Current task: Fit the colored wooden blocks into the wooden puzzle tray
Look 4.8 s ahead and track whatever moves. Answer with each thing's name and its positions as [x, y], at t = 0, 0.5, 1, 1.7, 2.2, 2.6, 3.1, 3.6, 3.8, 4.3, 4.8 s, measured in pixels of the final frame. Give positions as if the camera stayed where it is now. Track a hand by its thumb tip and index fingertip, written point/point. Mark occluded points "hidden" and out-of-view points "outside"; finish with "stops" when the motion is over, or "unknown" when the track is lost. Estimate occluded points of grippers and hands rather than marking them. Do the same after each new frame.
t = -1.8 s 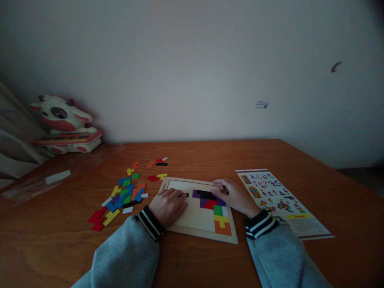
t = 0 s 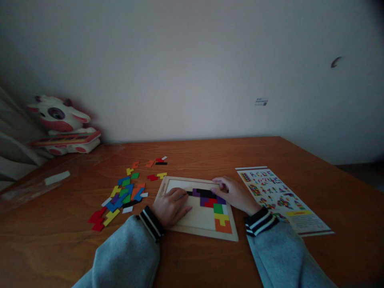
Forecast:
yellow T-shaped wooden block: [161, 175] [161, 175] [161, 175] [160, 175] [159, 175] [164, 176] [164, 178] [162, 177] [166, 178] [169, 181] [186, 204]
left hand: [190, 207]/[190, 198] [187, 202]/[188, 194] [157, 182]/[164, 176] [158, 177]/[160, 176] [157, 172]/[158, 170] [167, 180]/[164, 177] [169, 179]/[165, 176] [166, 179]/[166, 174] [166, 180]/[166, 173] [172, 183]/[173, 181] [181, 203]/[188, 197]

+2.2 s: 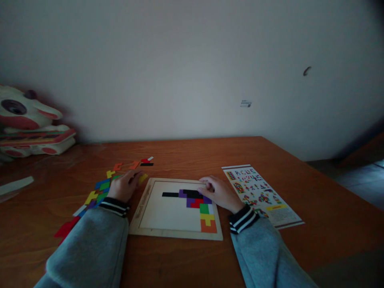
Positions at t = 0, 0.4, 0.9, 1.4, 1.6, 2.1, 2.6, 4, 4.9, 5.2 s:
yellow T-shaped wooden block: [143, 178] [149, 178] [149, 181] [146, 180] [151, 181] [154, 184] [171, 207] [161, 188] [167, 191] [167, 191]
left hand: [141, 175]/[142, 173] [152, 183]/[148, 180] [154, 182]/[150, 179] [151, 182]/[151, 177] [151, 183]/[151, 176] [157, 186]/[159, 184] [166, 207]/[174, 200] [160, 190]/[163, 187] [141, 182]/[144, 181] [96, 204]/[105, 198]

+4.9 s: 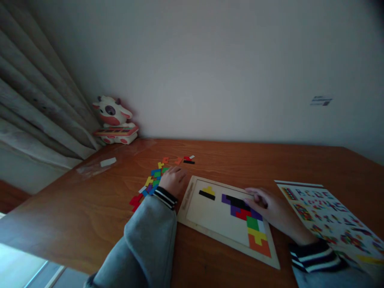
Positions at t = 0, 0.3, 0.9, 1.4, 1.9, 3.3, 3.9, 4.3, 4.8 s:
purple wooden block: [148, 188] [148, 188] [149, 187] [157, 178] [209, 180] [222, 193] [224, 197] [224, 197] [221, 196]
left hand: [186, 176]/[188, 176] [155, 186]/[159, 182] [151, 188]/[155, 187] [163, 182]/[164, 175] [212, 185]/[210, 178] [219, 190]/[221, 187] [218, 202]/[223, 199] [218, 205]/[222, 199] [207, 200]/[212, 197]

